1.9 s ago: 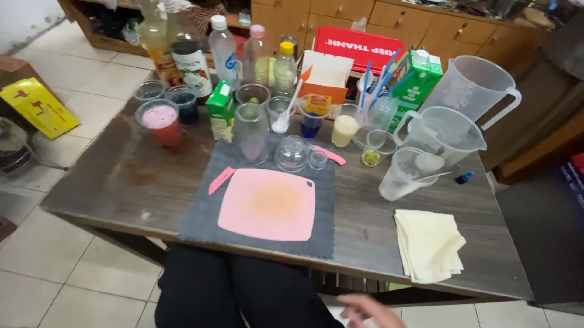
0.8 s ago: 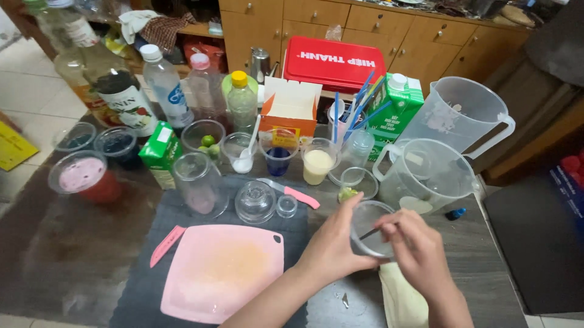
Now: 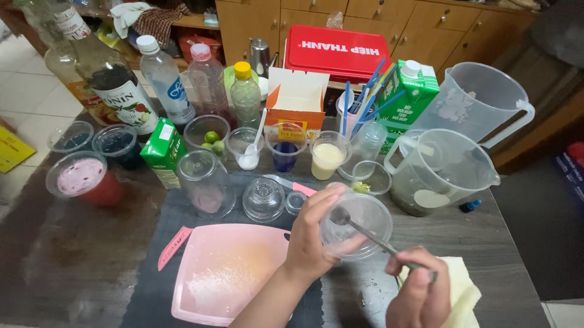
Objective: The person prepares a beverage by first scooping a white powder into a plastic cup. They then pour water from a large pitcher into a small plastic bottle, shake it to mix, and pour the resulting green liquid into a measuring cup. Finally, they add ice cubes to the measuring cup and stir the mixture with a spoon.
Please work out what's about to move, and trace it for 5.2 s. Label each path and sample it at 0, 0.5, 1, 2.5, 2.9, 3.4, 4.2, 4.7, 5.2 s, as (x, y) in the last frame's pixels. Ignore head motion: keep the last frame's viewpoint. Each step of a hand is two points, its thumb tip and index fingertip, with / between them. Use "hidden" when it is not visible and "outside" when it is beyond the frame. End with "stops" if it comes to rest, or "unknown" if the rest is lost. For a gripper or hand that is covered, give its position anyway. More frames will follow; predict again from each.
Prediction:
large clear plastic cup with white residue: (354, 223) (346, 222) (346, 218) (368, 227) (366, 225) (374, 237) (358, 217) (383, 167) (388, 215)
long metal spoon: (379, 241) (375, 253) (379, 249) (422, 248) (396, 244) (396, 248) (374, 228) (409, 175) (415, 223)
left hand: (367, 233)/(335, 197) (367, 234)/(319, 211) (359, 229)/(324, 213) (374, 263)/(359, 202) (363, 259)/(359, 195) (378, 259)/(365, 207) (368, 249)/(337, 188) (346, 210)/(311, 171) (334, 183)/(314, 147)
right hand: (422, 273)/(400, 256) (408, 285)/(392, 281) (420, 268)/(401, 273) (481, 268)/(460, 276) (438, 259)/(413, 251) (436, 257)/(411, 251) (378, 212)/(364, 183) (410, 161)/(383, 129) (415, 202)/(384, 179)

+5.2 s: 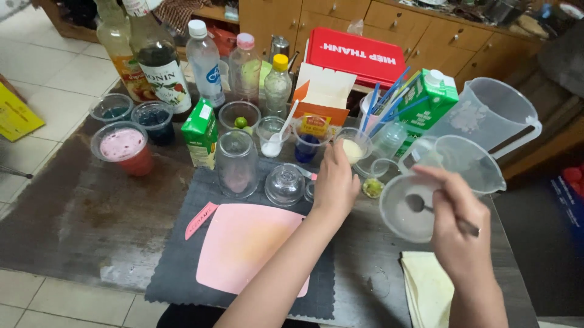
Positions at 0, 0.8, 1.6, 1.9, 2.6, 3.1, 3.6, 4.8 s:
large clear plastic cup with white residue: (411, 206) (433, 245) (448, 226) (438, 224) (434, 222) (431, 224) (429, 225) (444, 226)
long metal spoon: (438, 213) (466, 253) (495, 264) (479, 263) (460, 263) (448, 270) (445, 273) (484, 239)
small plastic cup of pale yellow liquid: (350, 148) (358, 159) (391, 236) (396, 250) (395, 245) (395, 245) (394, 245) (388, 245)
left hand: (354, 177)/(340, 142) (364, 175)/(344, 141) (381, 260)/(388, 208) (391, 271)/(396, 221) (394, 274)/(385, 222) (392, 270)/(384, 231) (390, 270)/(384, 231) (395, 275)/(381, 227)
right hand: (442, 193)/(415, 171) (469, 228)/(440, 209) (483, 217)/(454, 201) (470, 216)/(441, 202) (459, 224)/(427, 204) (449, 224)/(420, 208) (450, 226)/(418, 209) (467, 230)/(460, 197)

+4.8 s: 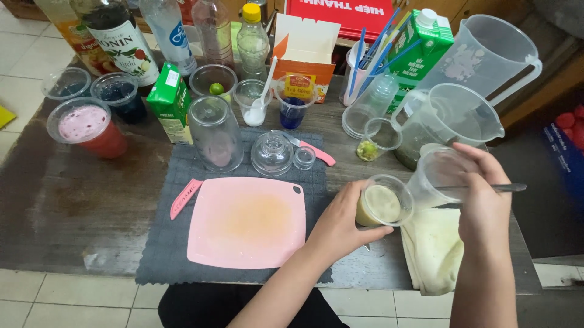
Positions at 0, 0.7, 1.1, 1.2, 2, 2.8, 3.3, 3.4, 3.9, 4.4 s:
large clear plastic cup with white residue: (438, 178) (424, 177) stops
long metal spoon: (479, 188) (456, 188) (451, 187) (450, 186) (435, 185) stops
small plastic cup of pale yellow liquid: (381, 203) (379, 203) (381, 201) (380, 201) (374, 199) (385, 198) (375, 185) (365, 164) (348, 110) (344, 109)
left hand: (389, 231)/(373, 186) (379, 226)/(373, 187) (392, 229)/(374, 177) (392, 227)/(374, 178) (385, 223)/(367, 180) (397, 236)/(397, 164) (376, 207)/(388, 159) (371, 184)/(377, 136) (353, 131)/(360, 89) (351, 121)/(358, 85)
right hand: (462, 180)/(455, 145) (452, 161)/(443, 149) (450, 169)/(458, 148) (445, 180)/(468, 155) (433, 250)/(451, 238) (439, 245)/(432, 238) (440, 250)/(443, 241) (439, 249)/(442, 241) (430, 247)/(434, 238) (426, 244)/(432, 235)

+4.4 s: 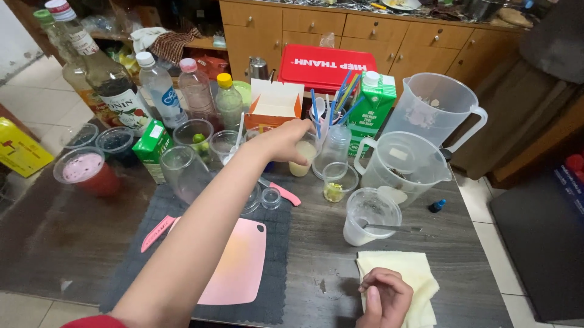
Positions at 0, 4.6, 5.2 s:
small plastic cup of pale yellow liquid: (303, 155) (288, 151) (288, 151)
left hand: (307, 165)/(315, 135) (163, 291)/(154, 267) (158, 282)/(155, 276)

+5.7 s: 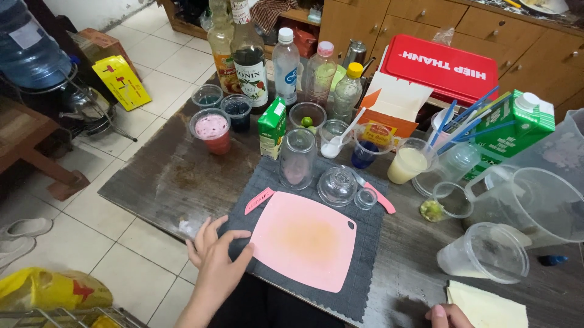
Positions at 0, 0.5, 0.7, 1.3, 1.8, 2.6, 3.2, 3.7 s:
pink knife sheath: (258, 200) (258, 200) (259, 199) (259, 184) (259, 187) (259, 192) stops
clear measuring shaker cup: (297, 159) (297, 159) (297, 159) (297, 159) (298, 158) (277, 162) (302, 192) (308, 220)
left hand: (252, 249)/(252, 243) (255, 216)/(245, 212) (250, 211)/(246, 212) (278, 205)/(265, 194) (309, 171)/(276, 137) (263, 167)/(243, 157) (273, 211)/(303, 204) (311, 249)/(298, 211)

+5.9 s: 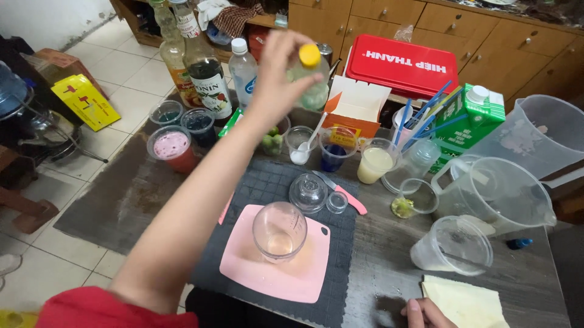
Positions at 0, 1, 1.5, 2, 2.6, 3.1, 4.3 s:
small clear plastic bottle with yellow neck ring: (311, 80) outside outside outside outside outside (318, 323)
yellow bottle cap: (309, 55) (416, 322) outside outside (381, 322) outside hidden
left hand: (323, 77)/(313, 49) outside/(378, 292) outside outside outside outside outside/(341, 315)

